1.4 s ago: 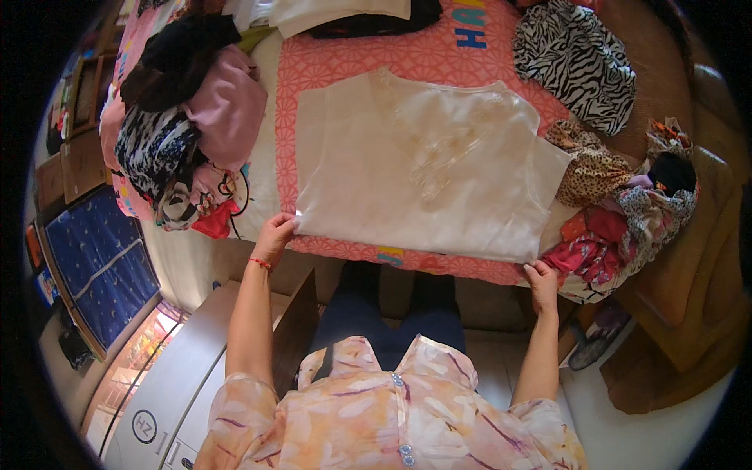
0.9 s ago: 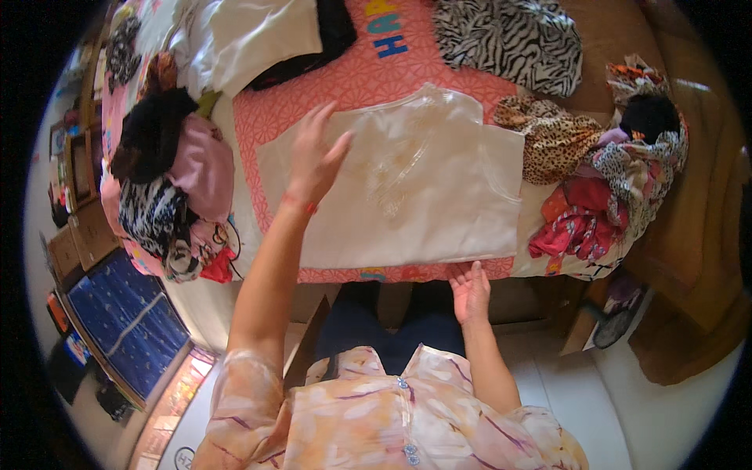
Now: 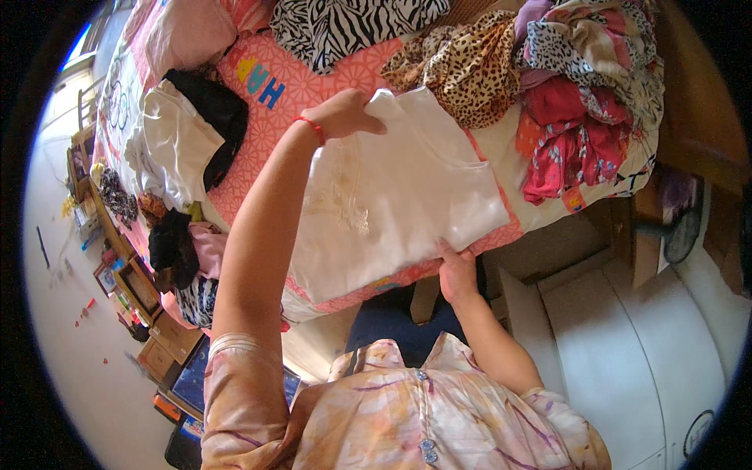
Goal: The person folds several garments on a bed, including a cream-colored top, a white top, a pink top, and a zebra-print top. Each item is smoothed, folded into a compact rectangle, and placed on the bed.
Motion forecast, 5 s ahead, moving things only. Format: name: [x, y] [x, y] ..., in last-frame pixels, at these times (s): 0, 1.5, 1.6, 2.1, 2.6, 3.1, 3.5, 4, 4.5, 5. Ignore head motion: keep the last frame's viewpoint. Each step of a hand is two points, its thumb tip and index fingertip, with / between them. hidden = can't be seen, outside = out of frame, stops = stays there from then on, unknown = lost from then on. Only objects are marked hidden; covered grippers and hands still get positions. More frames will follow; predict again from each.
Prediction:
cream satin embroidered top: [382, 194] [332, 226] [330, 231] [338, 228] [375, 222] [347, 216] [347, 208] [354, 195] [365, 195] [364, 200]
left hand: [379, 131]/[374, 117] [344, 292]/[349, 287] [348, 284]/[353, 276] [359, 282]/[362, 268] [413, 303]/[424, 292] [355, 293]/[360, 289] [308, 223]/[291, 221] [275, 204]/[292, 194] [319, 225]/[334, 223] [367, 278]/[370, 262]
right hand: [438, 243]/[441, 229] [318, 192]/[301, 165] [287, 189]/[261, 166] [283, 185]/[286, 173] [284, 162]/[286, 146] [253, 160]/[257, 146] [405, 129]/[413, 118] [357, 104]/[354, 108] [403, 193]/[401, 192] [410, 253]/[411, 245]

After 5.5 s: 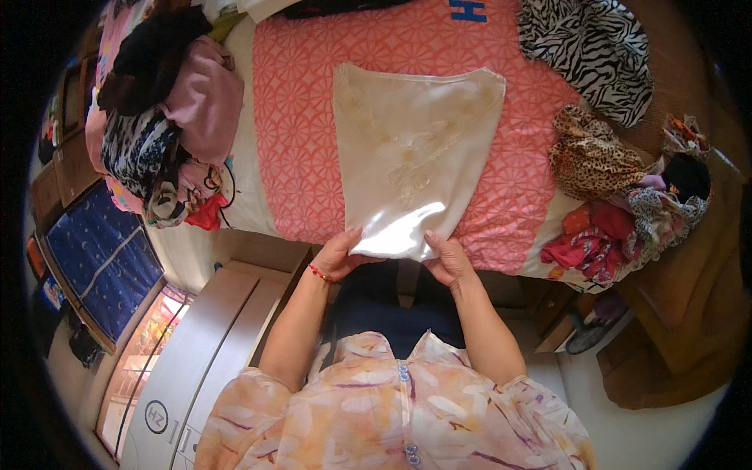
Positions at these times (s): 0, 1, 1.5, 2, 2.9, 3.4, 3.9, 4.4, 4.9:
cream satin embroidered top: [411, 159] [341, 164] [321, 87] [376, 112] [381, 114] [377, 119] [373, 109] [391, 118] [389, 125]
left hand: [360, 229]/[377, 223] [264, 228]/[257, 205] [393, 150]/[403, 124] [465, 175]/[454, 143] [389, 189]/[386, 171] [399, 171]/[402, 161] [428, 104]/[423, 98] [353, 81]/[365, 82] [324, 124]/[332, 130]
right hand: [427, 231]/[420, 223] [426, 260]/[415, 258] [465, 263]/[456, 254] [508, 213]/[500, 199] [424, 146]/[423, 117] [455, 110]/[452, 104] [462, 113]/[460, 99] [452, 175]/[445, 155] [461, 172]/[460, 160]

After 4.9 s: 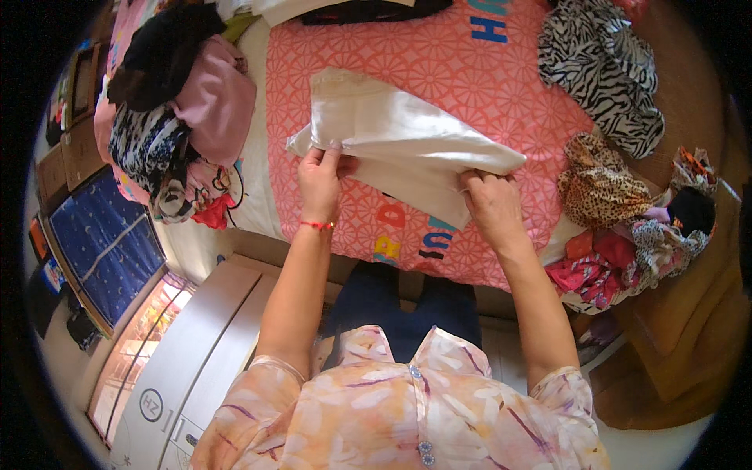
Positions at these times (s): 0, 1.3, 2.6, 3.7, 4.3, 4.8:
cream satin embroidered top: [402, 141] [361, 124] [376, 143] [366, 149] [380, 142] [378, 174]
left hand: [337, 137]/[344, 142] [308, 156]/[341, 152] [311, 163]/[302, 148] [326, 128]/[338, 129] [323, 132]/[337, 130] [337, 194]/[343, 180]
right hand: [469, 192]/[469, 181] [370, 136]/[371, 128] [444, 111]/[446, 103] [387, 116]/[382, 117] [426, 97]/[435, 88] [419, 138]/[422, 135]

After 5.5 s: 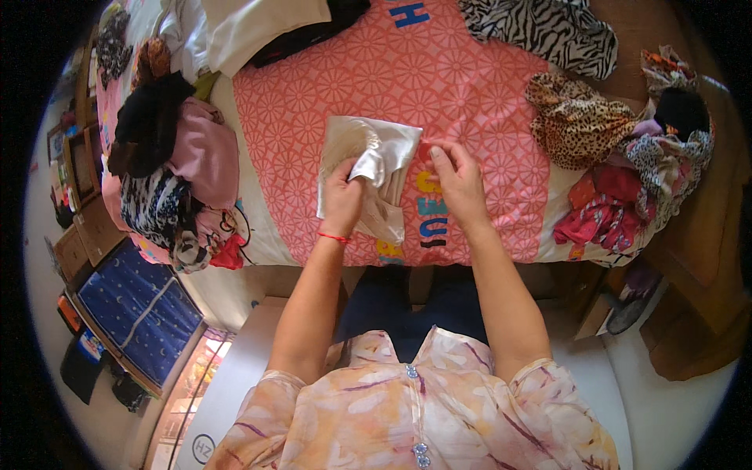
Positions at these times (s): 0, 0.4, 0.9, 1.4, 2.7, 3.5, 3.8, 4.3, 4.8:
cream satin embroidered top: [370, 170] [336, 174] [322, 169] [331, 160] [332, 177] [367, 174] [378, 156] [399, 148] [409, 159]
left hand: [364, 172]/[366, 159] [291, 168]/[297, 155] [264, 162]/[273, 155] [271, 148]/[259, 131] [326, 123]/[334, 113] [338, 138]/[339, 132] [370, 52]/[370, 44] [375, 59]/[372, 42] [301, 210]/[298, 180]
right hand: [431, 150]/[428, 146] [401, 189]/[395, 186] [384, 183]/[387, 172] [399, 188]/[406, 178] [343, 169]/[342, 162] [485, 197]/[497, 183] [534, 192]/[534, 178] [451, 159]/[450, 132] [522, 273]/[520, 263]

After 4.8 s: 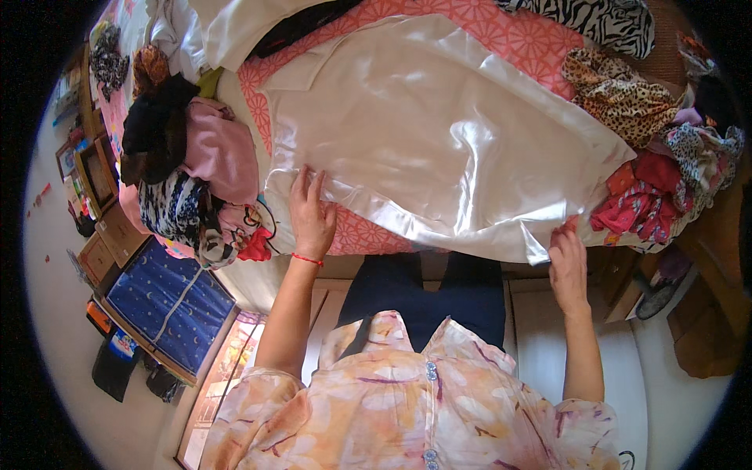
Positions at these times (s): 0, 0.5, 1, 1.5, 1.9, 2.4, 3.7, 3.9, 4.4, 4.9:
cream satin embroidered top: [437, 141] [449, 139] [447, 141] [451, 141] [441, 143] [434, 143] [422, 174] stops
left hand: [326, 201]/[321, 171] [365, 204]/[363, 179] [338, 197]/[335, 186] [336, 170]/[325, 155] [314, 180]/[315, 171] [292, 186]/[290, 185] [344, 190]/[355, 172] [407, 185]/[420, 167] [489, 200]/[500, 161] [303, 139]/[279, 130]
right hand: [557, 258]/[555, 248] [509, 255]/[525, 230] [498, 270]/[502, 265] [559, 241]/[558, 238] [559, 247]/[560, 240] [549, 250]/[546, 257] [555, 239]/[550, 230] [577, 232]/[578, 215] [599, 178]/[595, 173] [567, 219]/[565, 213]

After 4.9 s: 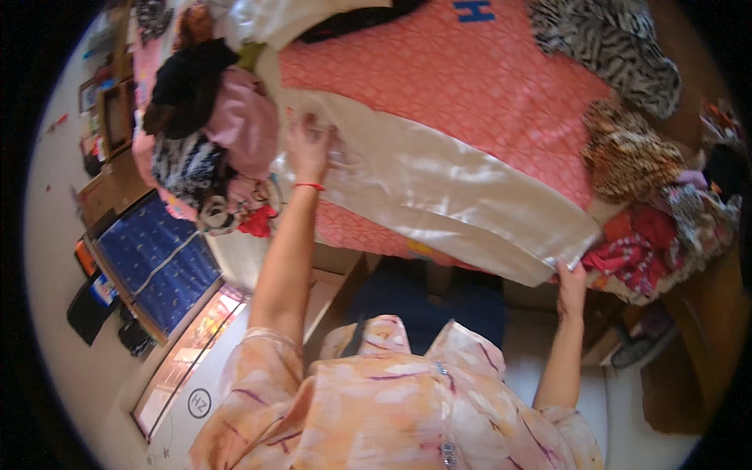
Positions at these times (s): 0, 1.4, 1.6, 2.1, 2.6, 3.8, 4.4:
cream satin embroidered top: [437, 186] [397, 167] [396, 165] [413, 170] [438, 178] [438, 178] [428, 167]
left hand: [332, 126]/[311, 112] [296, 128]/[279, 127] [311, 123]/[296, 123] [338, 160]/[341, 146] [427, 209]/[433, 195] [413, 187]/[413, 178] [398, 183]/[398, 170]
right hand: [564, 259]/[563, 253] [450, 214]/[467, 180] [443, 209]/[461, 175] [441, 204]/[459, 171] [458, 214]/[462, 198] [440, 215]/[449, 187] [417, 199]/[414, 175]

